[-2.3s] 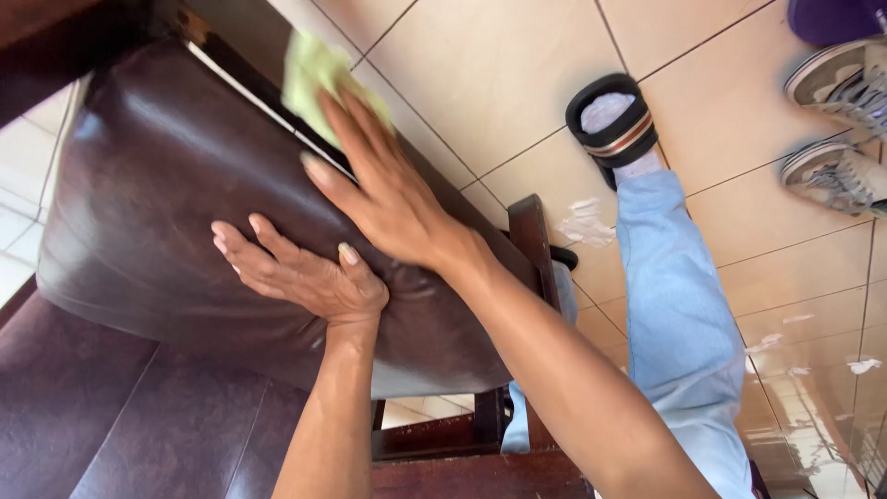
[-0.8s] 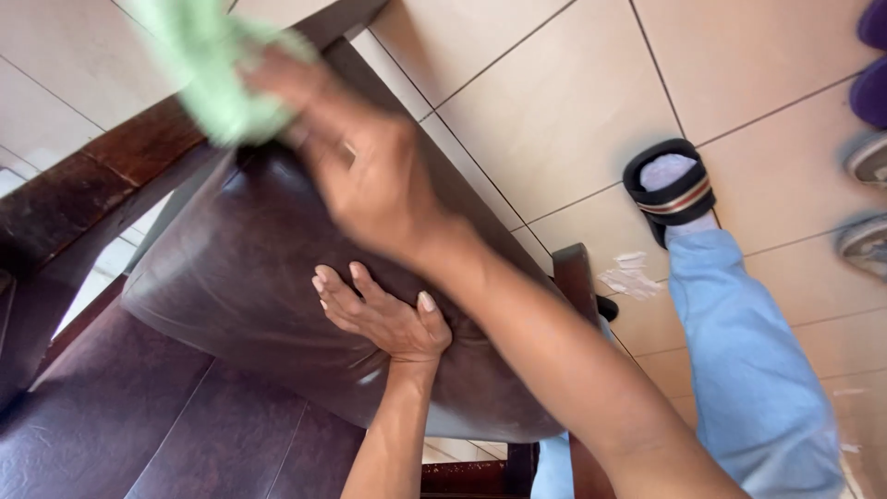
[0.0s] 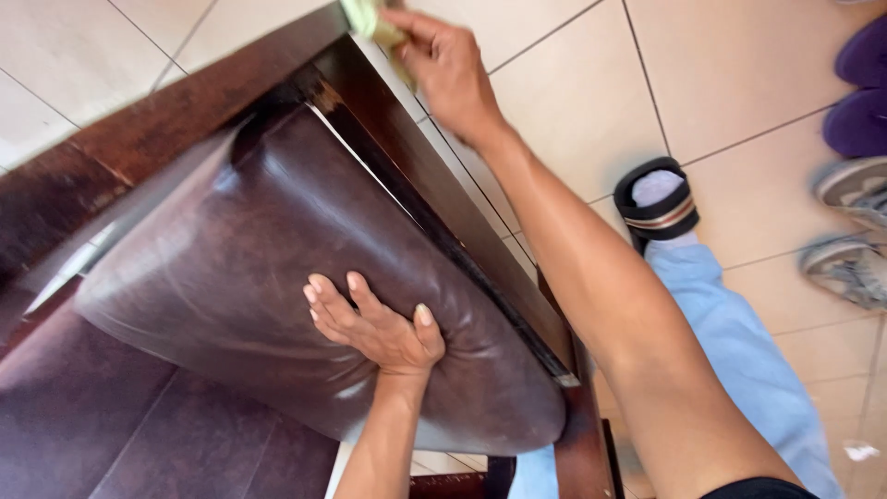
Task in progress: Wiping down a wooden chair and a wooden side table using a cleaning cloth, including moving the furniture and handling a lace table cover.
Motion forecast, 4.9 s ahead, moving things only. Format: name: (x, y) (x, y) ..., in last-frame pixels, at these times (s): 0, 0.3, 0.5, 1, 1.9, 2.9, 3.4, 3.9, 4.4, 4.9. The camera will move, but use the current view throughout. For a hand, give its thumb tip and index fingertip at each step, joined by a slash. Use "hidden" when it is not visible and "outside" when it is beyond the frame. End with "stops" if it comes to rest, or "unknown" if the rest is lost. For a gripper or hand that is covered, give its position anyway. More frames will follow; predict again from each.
light green cleaning cloth: (371, 24) (494, 258) (540, 296) (558, 310) (518, 257) outside (612, 445) (606, 453) (583, 336) (578, 323)
left hand: (419, 305)/(346, 275) (419, 300)/(348, 270) (419, 296)/(351, 265) (418, 292)/(347, 265) (420, 298)/(349, 268) (392, 283)/(376, 282) (394, 296)/(346, 271) (443, 363)/(385, 329) (498, 358)/(429, 353) (499, 354)/(429, 351)
right hand: (405, 50)/(379, 18) (528, 297)/(507, 267) (548, 315)/(544, 293) (544, 338)/(559, 301) (528, 308)/(522, 259) outside outside/(597, 456) outside/(601, 450) (613, 360)/(589, 328) (601, 338)/(579, 318)

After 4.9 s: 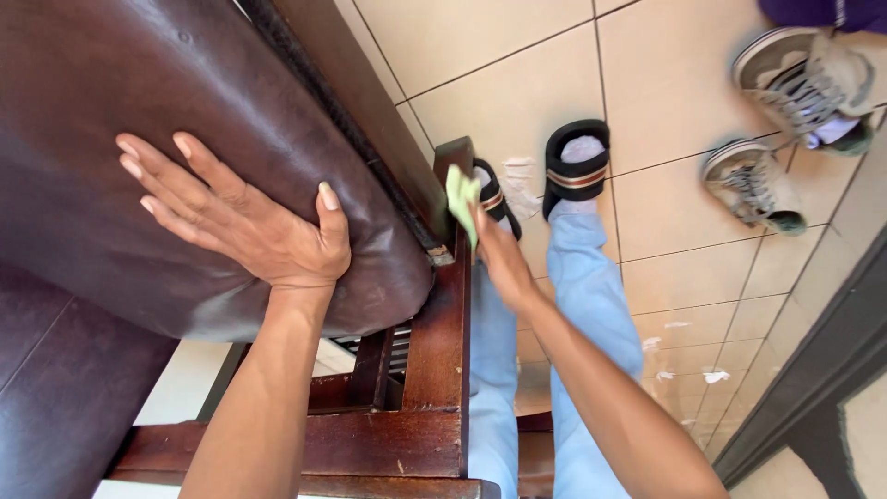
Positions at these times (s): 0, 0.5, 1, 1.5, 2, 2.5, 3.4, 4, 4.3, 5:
light green cleaning cloth: (463, 198) (464, 161) (451, 331) (446, 418) (424, 448) (364, 465) (342, 485) outside (161, 476) (108, 476)
left hand: (318, 183)/(185, 150) (313, 186)/(182, 144) (311, 190)/(185, 149) (316, 171)/(189, 130) (309, 177)/(195, 143) outside outside outside outside outside
right hand: (484, 211)/(469, 199) (475, 166)/(458, 168) (466, 344)/(462, 328) (467, 431)/(453, 412) (463, 463)/(437, 446) (396, 493)/(376, 482) outside/(350, 489) outside (169, 485)/(163, 474) (122, 479)/(109, 481)

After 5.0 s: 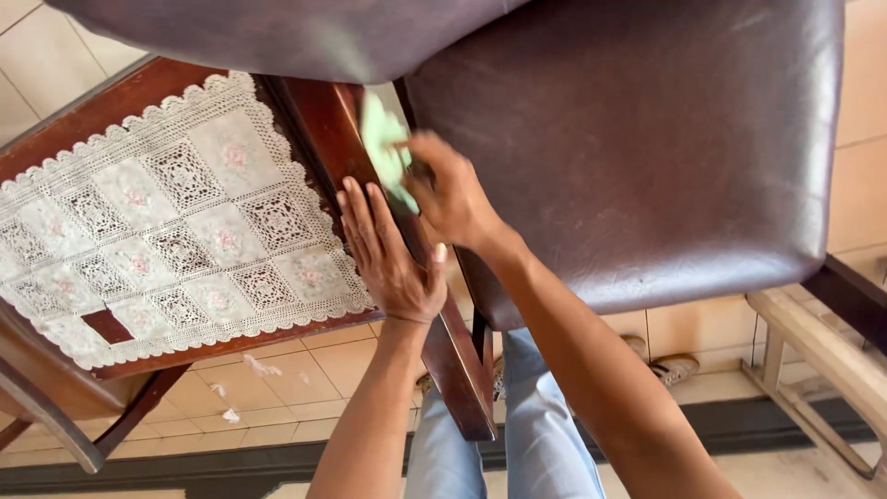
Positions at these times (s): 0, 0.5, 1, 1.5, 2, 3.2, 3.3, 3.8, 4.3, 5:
light green cleaning cloth: (385, 144) (433, 247) (418, 207) (454, 336) (436, 320) (492, 424) (479, 419) (443, 373) (442, 392) (335, 202)
left hand: (436, 245)/(370, 186) (427, 243)/(362, 186) (432, 250)/(361, 189) (420, 254)/(348, 194) (418, 249)/(349, 191) (462, 424)/(457, 417) (453, 417)/(444, 410) (439, 404)/(434, 396) (444, 419)/(439, 403) (345, 244)/(333, 223)
right hand: (405, 183)/(388, 152) (451, 254)/(434, 241) (440, 230)/(421, 213) (463, 340)/(454, 326) (410, 361)/(404, 342) (474, 456)/(474, 444) (474, 457)/(474, 445) (446, 417)/(442, 400) (443, 417)/(441, 396) (353, 221)/(351, 210)

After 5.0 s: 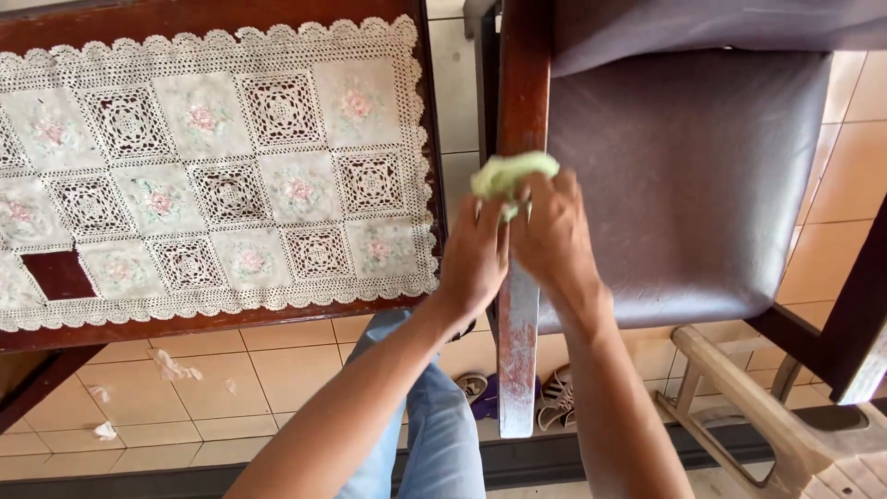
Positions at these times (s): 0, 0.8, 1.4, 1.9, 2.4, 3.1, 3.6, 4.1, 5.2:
light green cleaning cloth: (513, 176) (519, 80) outside (498, 234) (485, 320) (487, 366) (483, 440) (475, 432) (436, 316)
left hand: (509, 218)/(507, 196) outside (526, 55)/(527, 11) (489, 275)/(481, 254) (491, 379)/(472, 355) (467, 433)/(470, 420) (451, 440)/(454, 430) (450, 437)/(451, 428) (438, 336)/(455, 315)
right hand: (529, 197)/(522, 188) (504, 10)/outside (508, 83)/(514, 29) (505, 268)/(493, 246) (509, 337)/(486, 317) (491, 370)/(490, 352) (490, 441)/(493, 423) (484, 430)/(494, 425) (472, 360)/(459, 338)

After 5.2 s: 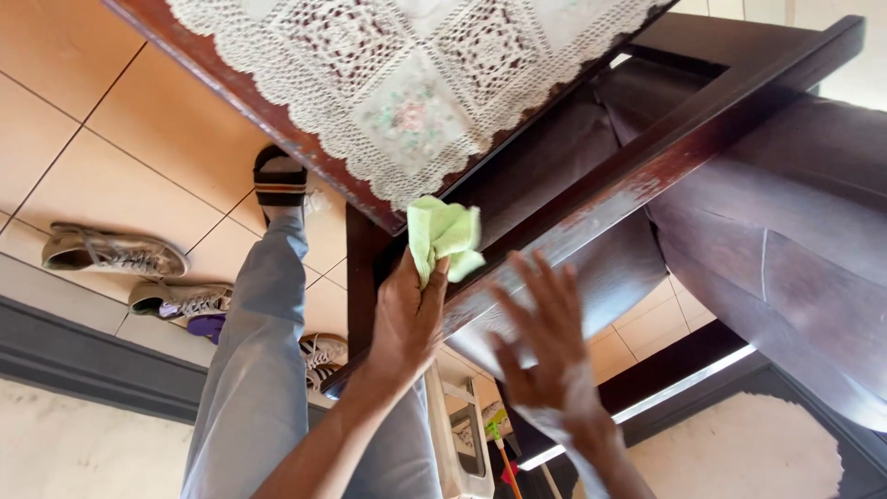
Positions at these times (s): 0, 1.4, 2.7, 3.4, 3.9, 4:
light green cleaning cloth: (442, 237) (709, 77) hidden hidden hidden hidden
left hand: (438, 261)/(453, 251) (673, 40)/(707, 70) (610, 49)/(594, 38) (535, 116)/(528, 134) (469, 168)/(463, 166) (518, 137)/(522, 136)
right hand: (493, 319)/(491, 287) (813, 109)/(819, 57) (775, 87)/(771, 62) (755, 96)/(757, 50) (751, 89)/(755, 29) (745, 84)/(744, 27)

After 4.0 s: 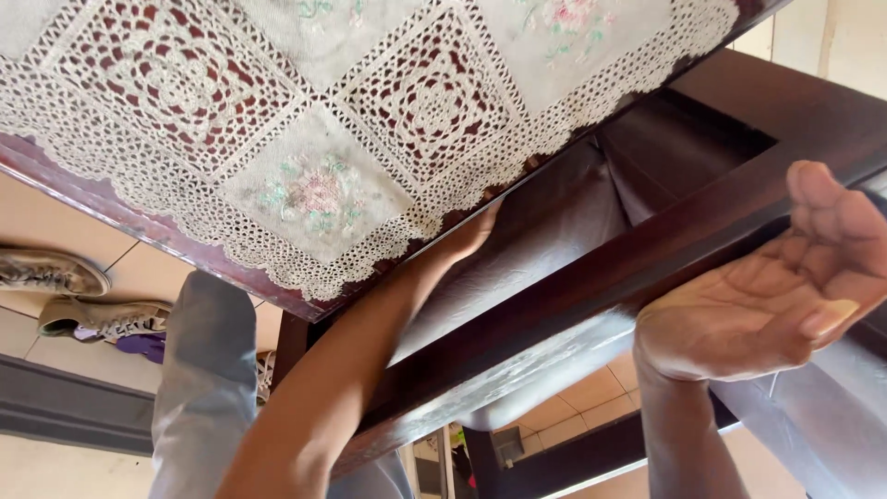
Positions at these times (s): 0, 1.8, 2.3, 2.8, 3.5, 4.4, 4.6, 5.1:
light green cleaning cloth: hidden (293, 265) (292, 272) (250, 404) (263, 365) (241, 409) (283, 292) (278, 412)
left hand: (497, 188)/(504, 179) (294, 291)/(297, 264) (292, 295)/(302, 262) (217, 434)/(274, 368) (237, 406)/(290, 343) (192, 454)/(275, 379) (282, 321)/(288, 291) (259, 428)/(288, 414)

